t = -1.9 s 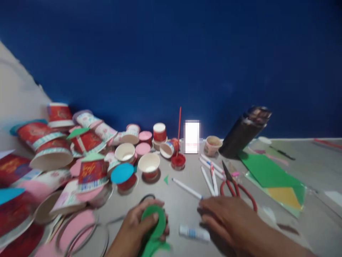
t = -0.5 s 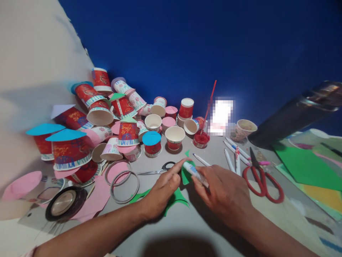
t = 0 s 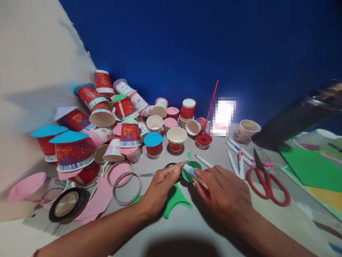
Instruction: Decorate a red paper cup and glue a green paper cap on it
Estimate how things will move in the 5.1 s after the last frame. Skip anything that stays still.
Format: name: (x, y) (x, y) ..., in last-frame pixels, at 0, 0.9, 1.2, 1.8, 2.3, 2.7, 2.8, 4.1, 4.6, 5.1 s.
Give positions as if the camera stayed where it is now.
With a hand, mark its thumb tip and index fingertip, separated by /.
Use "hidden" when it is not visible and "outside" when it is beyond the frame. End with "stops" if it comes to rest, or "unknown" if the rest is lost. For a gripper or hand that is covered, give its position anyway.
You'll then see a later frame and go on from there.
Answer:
white and blue glue tube: (195, 176) (199, 175) (201, 173) (199, 174) (201, 174) (199, 174) (200, 174) (203, 174) (200, 177) (209, 163)
round green paper cap: (191, 171) (191, 172) (191, 172) (189, 175) (189, 174) (190, 172) (190, 171) (193, 176) (190, 181) (193, 161)
left hand: (182, 168)/(191, 162) (183, 181)/(191, 161) (183, 183)/(189, 159) (181, 180)/(188, 160) (186, 195)/(187, 160) (184, 187)/(189, 158) (185, 191)/(188, 159) (192, 187)/(195, 167) (192, 187)/(193, 169) (187, 187)/(191, 172)
right hand: (197, 176)/(196, 174) (199, 178)/(198, 173) (202, 176)/(200, 171) (200, 179)/(198, 172) (200, 175)/(199, 173) (201, 179)/(197, 172) (201, 179)/(198, 171) (202, 174)/(201, 174) (200, 174)/(197, 180) (211, 158)/(215, 178)

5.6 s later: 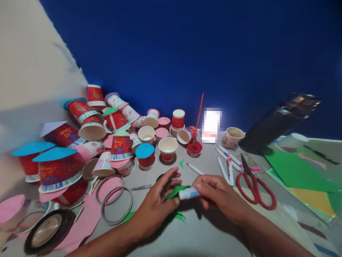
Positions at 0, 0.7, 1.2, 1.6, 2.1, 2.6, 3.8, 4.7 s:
white and blue glue tube: (191, 193) (208, 161) (210, 165) (208, 164) (210, 162) (212, 160) stops
round green paper cap: (177, 192) (174, 200) (177, 213) (176, 215) (176, 219) (165, 185) (174, 186) (185, 192)
red paper cup: (168, 148) (168, 148) (168, 148) (168, 148) (167, 152) (195, 178) (184, 193) (191, 195)
left hand: (182, 198)/(179, 172) (177, 186)/(180, 186) (184, 200)/(185, 200) (181, 199)/(187, 197) (183, 201)/(188, 201) (166, 172)/(165, 166) (182, 201)/(178, 167) (185, 206)/(183, 169)
right hand: (193, 182)/(199, 199) (209, 162)/(206, 161) (208, 165)/(206, 164) (205, 170)/(203, 166) (172, 155)/(172, 156) (206, 182)/(205, 185) (191, 202)/(189, 184) (186, 209)/(189, 189)

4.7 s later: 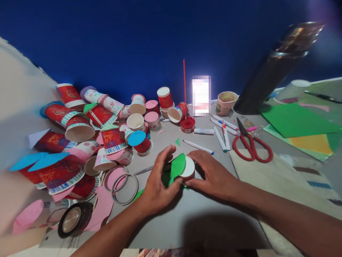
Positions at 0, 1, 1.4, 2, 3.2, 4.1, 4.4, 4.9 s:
round green paper cap: (177, 167) (188, 168) (187, 167) (183, 166) (185, 166) stops
red paper cup: (187, 168) (189, 172) (189, 172) (187, 173) (189, 175) (190, 174) (188, 175) (188, 175)
left hand: (181, 179)/(171, 148) (188, 178)/(199, 161) (187, 181)/(198, 164) (176, 167)/(174, 150) (178, 171)/(179, 157) (178, 167)/(179, 161) (178, 166)/(179, 160) (179, 165)/(182, 156)
right hand: (184, 181)/(183, 164) (188, 177)/(186, 167) (186, 179)/(185, 167) (184, 181)/(182, 164) (192, 176)/(187, 154) (195, 159)/(189, 155) (196, 160)/(186, 155) (196, 161)/(186, 157)

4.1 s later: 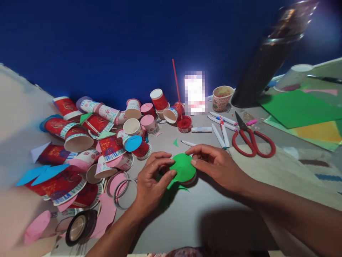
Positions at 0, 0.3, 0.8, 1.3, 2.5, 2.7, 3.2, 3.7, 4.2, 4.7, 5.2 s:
left hand: (174, 170)/(174, 164) (175, 170)/(175, 163) (175, 168)/(178, 158) (175, 161)/(175, 162) (184, 175)/(181, 155) (184, 176)/(181, 155) (184, 179)/(181, 155) (187, 185)/(183, 155) (187, 182)/(183, 155) (178, 176)/(177, 155) (175, 169)/(178, 156)
right hand: (191, 161)/(185, 157) (192, 162)/(182, 158) (192, 162)/(182, 159) (192, 163)/(182, 159) (189, 169)/(183, 159) (190, 169)/(183, 158) (189, 172)/(182, 157) (188, 176)/(184, 154) (188, 176)/(183, 156) (195, 173)/(189, 157) (195, 174)/(189, 161)

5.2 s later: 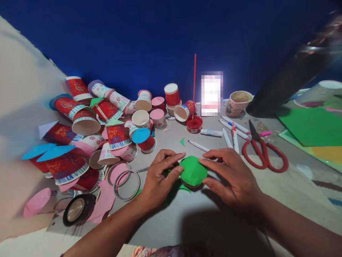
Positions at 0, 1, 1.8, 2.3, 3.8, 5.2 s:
round green paper cap: (193, 171) (192, 171) (192, 169) (192, 170) (179, 153) (174, 160)
red paper cup: (193, 182) (193, 183) hidden hidden (194, 170) (190, 177)
left hand: (183, 168)/(187, 155) (184, 171)/(187, 151) (191, 182)/(190, 154) (190, 181)/(191, 157) (184, 175)/(173, 143) (156, 148)/(179, 146)
right hand: (204, 177)/(199, 162) (204, 167)/(200, 151) (191, 183)/(195, 153) (201, 177)/(199, 163) (208, 168)/(198, 164) (205, 179)/(199, 186)

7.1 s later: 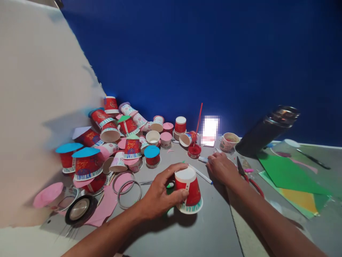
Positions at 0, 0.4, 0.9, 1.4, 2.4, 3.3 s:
white and blue glue tube: (206, 161) (211, 158) (204, 151) (190, 163) (196, 156) (201, 161)
red paper cup: (188, 190) (185, 178) (175, 171) (175, 172) (180, 176) (171, 170)
left hand: (188, 191)/(186, 167) (183, 179)/(177, 161) (183, 177)/(178, 156) (179, 180)/(180, 155) (184, 185)/(186, 160) (176, 170)/(175, 159)
right hand: (209, 162)/(209, 162) (208, 160)/(205, 158) (207, 153)/(204, 152) (191, 169)/(188, 168) (195, 157)/(194, 158) (204, 166)/(201, 163)

